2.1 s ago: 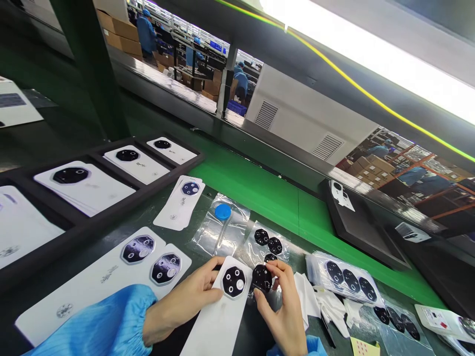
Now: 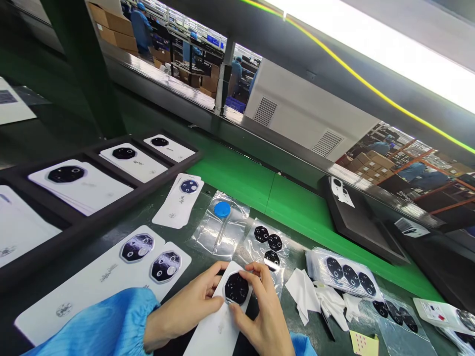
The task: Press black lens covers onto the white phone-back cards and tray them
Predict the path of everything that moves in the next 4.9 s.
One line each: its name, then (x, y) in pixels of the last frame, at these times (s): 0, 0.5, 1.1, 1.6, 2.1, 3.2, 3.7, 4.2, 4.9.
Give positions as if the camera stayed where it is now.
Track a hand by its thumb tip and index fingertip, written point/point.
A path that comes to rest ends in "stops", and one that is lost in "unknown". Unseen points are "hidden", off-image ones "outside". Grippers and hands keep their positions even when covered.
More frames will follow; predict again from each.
white phone-back card: (219, 323) (217, 325) (209, 328) (206, 332) (204, 325) (202, 330) (205, 326) stops
left hand: (227, 305)/(239, 271) (225, 303)/(240, 268) (229, 283)/(235, 277) (231, 279)/(238, 270) (230, 269)/(232, 275) (237, 300)/(236, 278) (232, 295)/(237, 274) (230, 292)/(229, 293) (230, 291)/(223, 300)
right hand: (239, 303)/(237, 275) (235, 297)/(235, 275) (222, 304)/(233, 271) (224, 303)/(235, 272) (244, 278)/(235, 273) (247, 281)/(241, 274) (237, 291)/(235, 296) (236, 290)/(239, 303) (237, 293)/(236, 296)

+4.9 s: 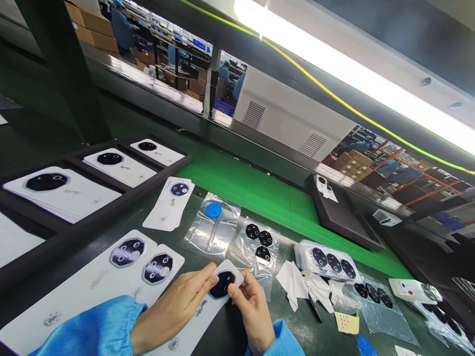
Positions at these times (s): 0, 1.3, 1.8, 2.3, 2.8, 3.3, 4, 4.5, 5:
white phone-back card: (199, 314) (199, 313) (199, 314) (211, 316) (216, 328) (218, 332) (226, 325) (223, 328) (216, 307)
black lens cover: (222, 284) (225, 281) (226, 283) (221, 278) (212, 294) (215, 300) (225, 288) (222, 294) (237, 272)
left hand: (223, 281)/(217, 291) (233, 284)/(235, 289) (232, 286)/(234, 291) (224, 269)/(228, 252) (225, 271)/(219, 279) (225, 276)/(221, 290) (230, 266)/(221, 279) (229, 271)/(223, 284) (232, 281)/(233, 272)
right hand: (229, 283)/(229, 288) (247, 273)/(235, 263) (248, 274)/(236, 270) (227, 290)/(227, 294) (220, 292)/(226, 307) (222, 288)/(229, 306) (235, 277)/(231, 288) (232, 276)/(239, 295) (247, 272)/(245, 274)

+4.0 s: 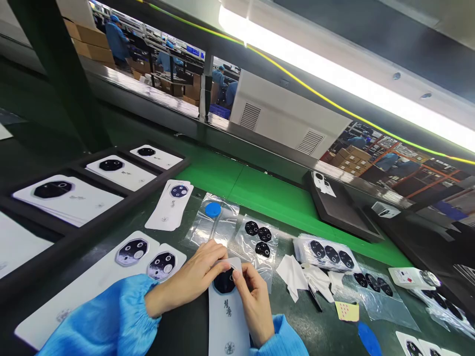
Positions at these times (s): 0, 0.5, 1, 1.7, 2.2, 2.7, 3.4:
white phone-back card: (227, 312) (224, 316) (217, 297) (208, 294) (208, 295) (208, 298) (206, 301)
black lens cover: (225, 280) (223, 285) (236, 265) (231, 271) (230, 271) (230, 275) (231, 270)
left hand: (229, 259)/(221, 272) (228, 264)/(223, 277) (231, 273)/(233, 265) (223, 268)/(230, 261) (224, 268)/(233, 259) (223, 273)/(234, 264) (225, 268)/(231, 259)
right hand: (233, 268)/(231, 280) (231, 267)/(239, 286) (245, 263)/(244, 267) (236, 272)/(238, 273) (236, 267)/(236, 274) (236, 270)/(241, 278) (239, 261)/(241, 274)

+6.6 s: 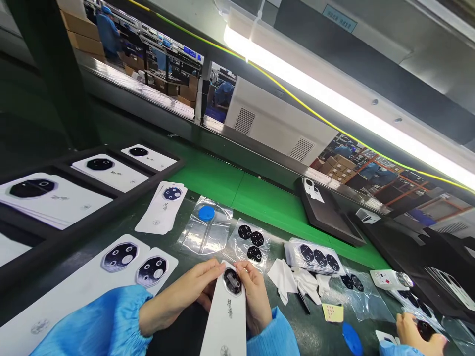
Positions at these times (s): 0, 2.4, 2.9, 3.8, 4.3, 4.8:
white phone-back card: (226, 314) (193, 192) (177, 180) (149, 157) stops
black lens cover: (232, 281) (188, 168) (171, 163) (136, 151) stops
white phone-back card: (146, 278) (146, 278) (146, 278) (114, 318) (127, 314) (159, 312)
left hand: (234, 265)/(220, 280) (175, 164)/(167, 165) unknown

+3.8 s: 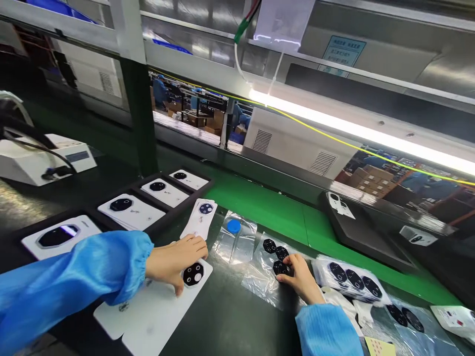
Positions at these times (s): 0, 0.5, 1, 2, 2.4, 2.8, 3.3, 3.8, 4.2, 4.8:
white phone-back card: (167, 311) (175, 311) (198, 313) (243, 317) stops
right hand: (279, 274)/(282, 265) (281, 275)/(278, 261) (281, 278)/(277, 255) (285, 272)/(286, 260) (281, 273)/(282, 261) stops

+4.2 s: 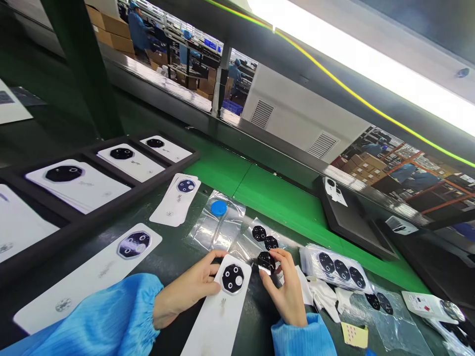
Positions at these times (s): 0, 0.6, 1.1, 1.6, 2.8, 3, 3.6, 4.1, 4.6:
white phone-back card: (220, 311) (219, 312) (220, 311) (220, 312) (218, 315) (218, 316) (217, 317) (217, 318) (209, 317)
black lens cover: (266, 263) (266, 263) (252, 275) (255, 270) (234, 281) (234, 281) (233, 282) (233, 283) (230, 284)
left hand: (226, 290)/(230, 256) (225, 291)/(232, 256) (223, 292)/(232, 256) (223, 292)/(231, 257) (221, 296)/(233, 257) (221, 295)/(233, 258) (222, 296)/(233, 260) (222, 296)/(233, 261) (230, 269)/(230, 261)
right hand: (266, 267)/(267, 254) (265, 266)/(267, 254) (253, 280)/(254, 263) (254, 276)/(255, 260) (236, 291)/(236, 269) (235, 292)/(235, 269) (235, 292)/(234, 269) (233, 292)/(234, 271) (224, 291)/(231, 274)

